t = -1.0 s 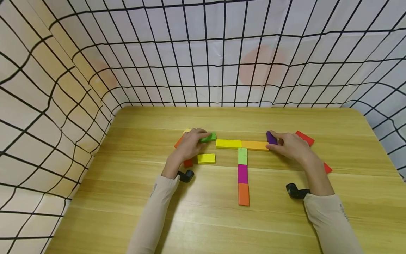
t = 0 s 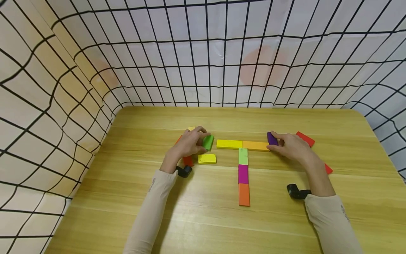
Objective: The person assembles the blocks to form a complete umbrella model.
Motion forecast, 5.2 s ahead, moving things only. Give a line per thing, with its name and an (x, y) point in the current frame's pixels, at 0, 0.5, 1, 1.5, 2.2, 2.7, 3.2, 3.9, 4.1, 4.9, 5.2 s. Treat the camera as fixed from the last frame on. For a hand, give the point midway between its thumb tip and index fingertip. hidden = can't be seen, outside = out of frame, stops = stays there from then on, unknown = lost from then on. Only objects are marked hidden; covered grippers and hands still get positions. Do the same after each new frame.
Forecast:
green block: (208, 143) (211, 135) stops
red block: (306, 138) (306, 138) (306, 138) (306, 138) (304, 138) (303, 138) (301, 137) (298, 136) (298, 136) (268, 123) (265, 124)
left hand: (213, 142) (215, 136) (217, 136) (217, 136) (231, 147) (241, 157) unknown
right hand: (271, 139) (272, 139) (271, 139) (271, 139) (286, 132) (303, 137) (302, 137) (300, 136) (299, 136) (271, 122) (269, 123)

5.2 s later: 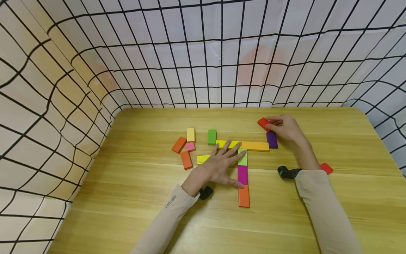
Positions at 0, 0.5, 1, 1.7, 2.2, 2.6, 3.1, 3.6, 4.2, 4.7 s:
red block: (327, 168) (327, 168) (327, 168) (327, 168) (327, 168) (327, 168) (317, 172) (315, 169) (312, 157) (307, 153)
right hand: (268, 123) (267, 122) (266, 123) (277, 122) (311, 152) (313, 165) (312, 166) (311, 163) (314, 154) (308, 150)

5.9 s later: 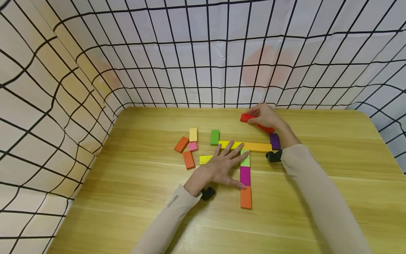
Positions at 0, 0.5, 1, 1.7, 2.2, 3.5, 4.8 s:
right hand: (250, 118) (251, 118) (255, 119) (257, 118) (258, 115) (264, 114) (276, 135)

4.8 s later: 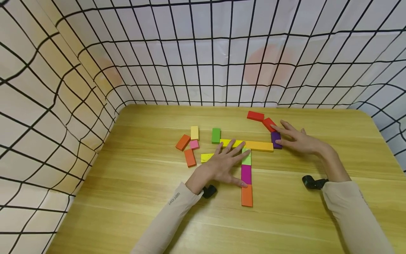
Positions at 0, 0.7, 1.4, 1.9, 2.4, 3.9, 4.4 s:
short bright yellow block: (207, 158) (207, 158) (212, 140) (232, 115) (236, 114) stops
left hand: (251, 167) (212, 157) (212, 142) (231, 116) (235, 114) (238, 118) (227, 113)

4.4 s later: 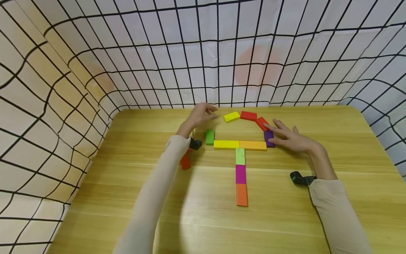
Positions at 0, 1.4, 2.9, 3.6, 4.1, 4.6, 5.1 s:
pale yellow block: hidden (190, 132) (211, 121) (214, 121) (217, 122) (219, 122) hidden
left hand: (220, 114) (195, 131) (214, 121) (217, 119) (220, 119) (222, 120) (229, 119)

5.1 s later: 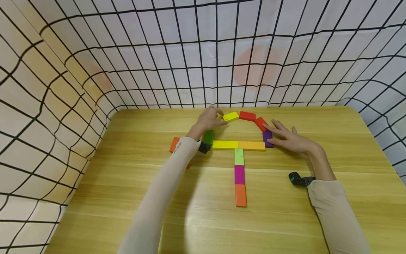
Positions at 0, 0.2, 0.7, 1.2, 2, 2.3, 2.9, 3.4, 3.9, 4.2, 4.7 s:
left hand: (228, 120) (229, 119) (229, 117) (229, 117) (210, 127) (209, 136) (210, 137) (210, 137) (210, 137) (205, 133) (193, 142)

